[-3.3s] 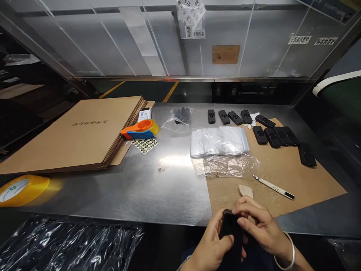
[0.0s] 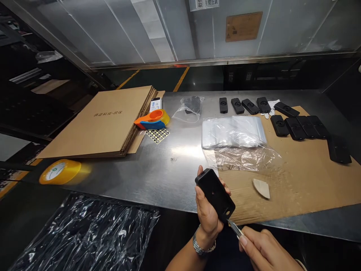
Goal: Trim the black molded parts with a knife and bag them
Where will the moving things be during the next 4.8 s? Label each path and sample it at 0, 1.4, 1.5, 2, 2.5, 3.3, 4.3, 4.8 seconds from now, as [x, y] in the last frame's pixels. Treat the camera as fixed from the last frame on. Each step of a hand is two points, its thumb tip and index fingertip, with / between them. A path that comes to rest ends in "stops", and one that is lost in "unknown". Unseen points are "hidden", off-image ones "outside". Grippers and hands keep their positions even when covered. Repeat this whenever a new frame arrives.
black molded plastic shell: [215, 194] [201, 203] [202, 201] [209, 197] [210, 198] [213, 199] [221, 197] [230, 201]
cream utility knife: [239, 234] [235, 230] [236, 230] [249, 219] [248, 223] [252, 223] [253, 249] [253, 244]
left hand: [195, 185]/[200, 168] [177, 211]/[172, 187] [179, 208]/[175, 184] [191, 183]/[197, 169] [190, 186]/[195, 170] [195, 184]/[200, 170] [209, 178]/[218, 169] [219, 182]/[237, 192]
right hand: [240, 238]/[243, 258] [251, 242]/[235, 221] [251, 239]/[236, 219] [259, 224]/[244, 208] [252, 229]/[243, 210] [255, 228]/[245, 212] [249, 236]/[250, 263] [250, 237]/[239, 226]

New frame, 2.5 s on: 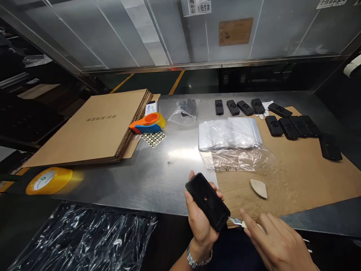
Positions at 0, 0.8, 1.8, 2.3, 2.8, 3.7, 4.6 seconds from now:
black molded plastic shell: [208, 201] [210, 201] [219, 199] [228, 203] [235, 210] [249, 240] [239, 220]
cream utility knife: [245, 224] [248, 223] [249, 249] [248, 244] [251, 234] [262, 207] [259, 212]
left hand: [187, 189]/[192, 173] [192, 187]/[197, 172] [206, 180]/[215, 171] [217, 184]/[235, 194] [225, 187]/[244, 205] [241, 205]/[264, 243] [228, 197]/[232, 190]
right hand: [250, 230]/[241, 211] [253, 229]/[243, 213] [247, 237]/[249, 265] [248, 238]/[237, 227] [241, 231]/[241, 228] [249, 209]/[246, 208] [244, 212]/[253, 221]

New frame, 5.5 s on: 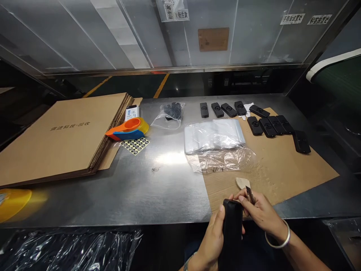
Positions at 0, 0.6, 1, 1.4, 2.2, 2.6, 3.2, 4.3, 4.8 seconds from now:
black molded plastic shell: [232, 230] [226, 198] [225, 199] [223, 203] [224, 209] [224, 221] [226, 221] [228, 222] [216, 191]
cream utility knife: [251, 197] [259, 210] [257, 214] [256, 218] [254, 228] [237, 211] [234, 214] [237, 200] [271, 181]
left hand: [222, 202]/[230, 197] [200, 194]/[215, 192] [199, 193]/[213, 197] [213, 199]/[211, 196] [207, 207]/[205, 188] [223, 215]/[211, 194] [224, 216]/[212, 195] [223, 214]/[214, 197] [215, 196]/[218, 201]
right hand: [237, 198]/[233, 201] [246, 202]/[244, 200] [247, 201]/[244, 200] [241, 209]/[238, 200] [242, 221]/[238, 205] [243, 218]/[234, 210] [239, 220]/[230, 214] [242, 203]/[236, 197] [257, 174]/[257, 171]

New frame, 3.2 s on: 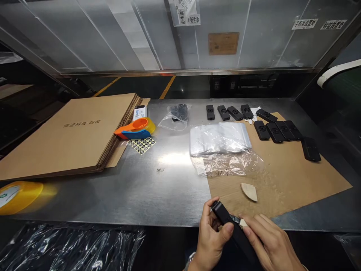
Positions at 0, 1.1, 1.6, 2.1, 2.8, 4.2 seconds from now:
black molded plastic shell: [234, 230] [235, 231] [221, 196] [230, 193] [230, 193] [246, 218]
cream utility knife: [243, 223] [245, 207] [280, 189] hidden hidden [282, 191]
small clear plastic bag: hidden hidden hidden hidden [233, 152] [218, 182]
left hand: [231, 224]/[218, 200] [231, 222]/[220, 202] [220, 201]/[222, 206] unknown
right hand: [246, 229]/[237, 222] [249, 211]/[242, 204] [264, 181]/[264, 178] [233, 149]/[230, 153] [233, 147]/[234, 155] [253, 224]/[251, 228]

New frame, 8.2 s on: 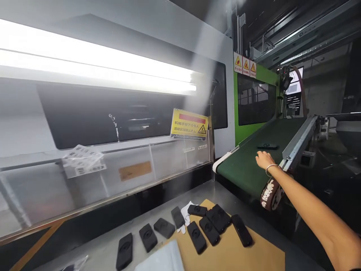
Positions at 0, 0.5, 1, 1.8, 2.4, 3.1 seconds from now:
black molded plastic shell: [267, 147] [265, 148] outside hidden hidden hidden
right hand: [255, 157]/[256, 155] [261, 148]/[268, 147] outside unknown

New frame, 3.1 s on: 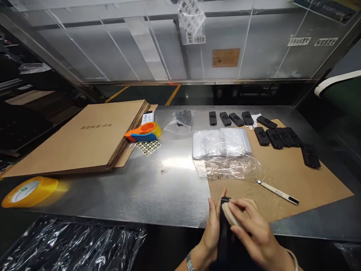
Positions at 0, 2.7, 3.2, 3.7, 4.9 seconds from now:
black molded plastic shell: [227, 230] [209, 203] [207, 203] [201, 204] [200, 204]
cream utility knife: [278, 192] hidden [224, 234] [224, 232] [225, 223]
beige wedge-shaped pad: [230, 215] [248, 194] stops
left hand: [212, 197]/[225, 191] [195, 191]/[198, 178] [192, 195]/[192, 180] [184, 201]/[183, 183] [183, 200]/[182, 186]

